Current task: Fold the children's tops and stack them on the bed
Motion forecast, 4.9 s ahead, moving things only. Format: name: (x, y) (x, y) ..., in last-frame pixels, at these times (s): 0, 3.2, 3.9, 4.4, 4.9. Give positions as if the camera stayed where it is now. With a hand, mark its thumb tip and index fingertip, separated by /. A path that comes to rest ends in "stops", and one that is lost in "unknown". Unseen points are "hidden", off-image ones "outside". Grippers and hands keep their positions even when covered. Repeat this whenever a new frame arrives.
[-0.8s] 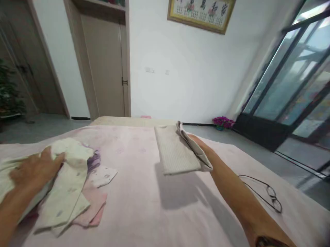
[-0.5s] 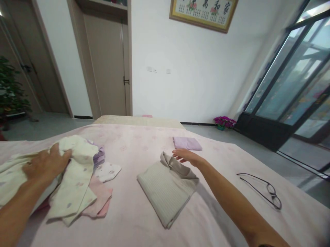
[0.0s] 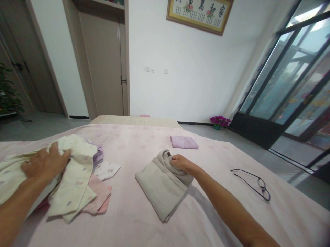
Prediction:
grey ribbed children's top: (163, 185) (54, 174) outside stops
lilac ribbed long-sleeved children's top: (184, 142) (160, 203) (98, 146) (82, 161) (66, 160)
left hand: (74, 153)/(55, 145) (71, 141)/(76, 133) (80, 107)/(90, 110) (71, 149)/(64, 141) (102, 195)/(112, 186)
right hand: (171, 164)/(171, 166) (172, 174)/(172, 174) (174, 167)/(173, 163) (175, 177)/(175, 170) (175, 176)/(175, 170)

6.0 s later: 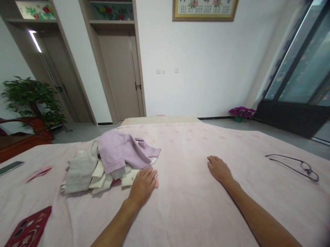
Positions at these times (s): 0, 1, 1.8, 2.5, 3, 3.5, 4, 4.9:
left hand: (155, 178)/(159, 172) (155, 178)/(158, 172) (143, 170)/(142, 162) (139, 170)/(138, 163) (139, 170)/(138, 164) (138, 170)/(138, 165) (138, 170)/(137, 165) (145, 172)/(147, 165)
right hand: (210, 162)/(208, 158) (210, 162)/(208, 158) (209, 155)/(207, 154) stops

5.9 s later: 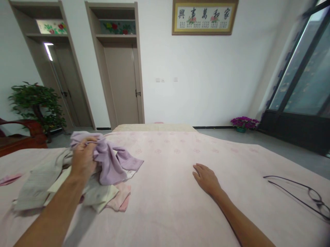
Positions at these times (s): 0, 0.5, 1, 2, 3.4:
lilac ribbed long-sleeved children's top: (109, 159) (153, 177) (147, 175) (147, 175) (141, 170)
left hand: (101, 143)/(100, 142) (139, 178)/(143, 179) (127, 179)/(130, 171) (98, 190)/(113, 172) (161, 191)/(164, 183)
right hand: (195, 172)/(194, 166) (197, 172)/(195, 167) (198, 172)/(196, 168) (199, 172)/(196, 168) (170, 188)/(164, 183)

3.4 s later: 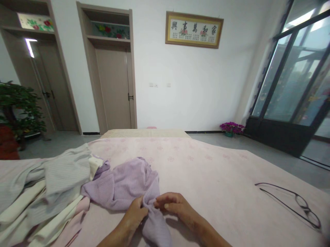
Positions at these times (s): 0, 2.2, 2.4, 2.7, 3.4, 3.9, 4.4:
lilac ribbed long-sleeved children's top: (131, 187) (167, 195) (168, 199) (172, 201) (171, 203) stops
left hand: (154, 210)/(157, 199) (130, 157)/(131, 159) (133, 162)/(134, 155) (155, 173)/(154, 166) (156, 179)/(154, 170) stops
right hand: (164, 207)/(157, 199) (186, 153)/(187, 154) (189, 153)/(188, 156) (204, 171)/(203, 169) (231, 169)/(226, 167) unknown

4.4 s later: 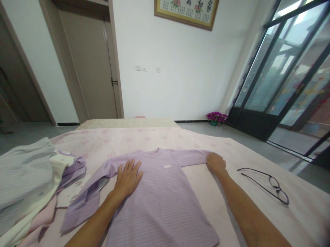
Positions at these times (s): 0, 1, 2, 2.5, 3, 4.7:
grey ribbed children's top: (25, 172) (25, 172) (25, 172) outside outside outside
lilac ribbed long-sleeved children's top: (159, 196) (152, 199) (152, 199) (152, 199) (152, 199) hidden
pile of cream, pink and white children's clothes: (44, 198) (44, 198) (44, 198) outside outside hidden
right hand: (209, 155)/(211, 156) (184, 158)/(185, 152) (154, 177)/(155, 167) stops

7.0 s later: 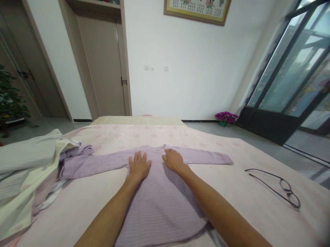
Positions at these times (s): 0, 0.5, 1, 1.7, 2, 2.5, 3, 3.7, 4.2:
left hand: (150, 161)/(146, 154) (150, 163)/(147, 156) (136, 230)/(140, 210) (108, 246)/outside (132, 226)/(135, 220) (150, 182)/(148, 170) (150, 184)/(150, 171) (140, 175)/(139, 165) (139, 175)/(139, 165)
right hand: (164, 156)/(165, 153) (169, 154)/(172, 148) (185, 171)/(189, 163) (199, 195)/(197, 182) (185, 190)/(183, 176) (155, 168)/(159, 159) (167, 160)/(172, 153) (169, 161)/(170, 155) (169, 161)/(170, 155)

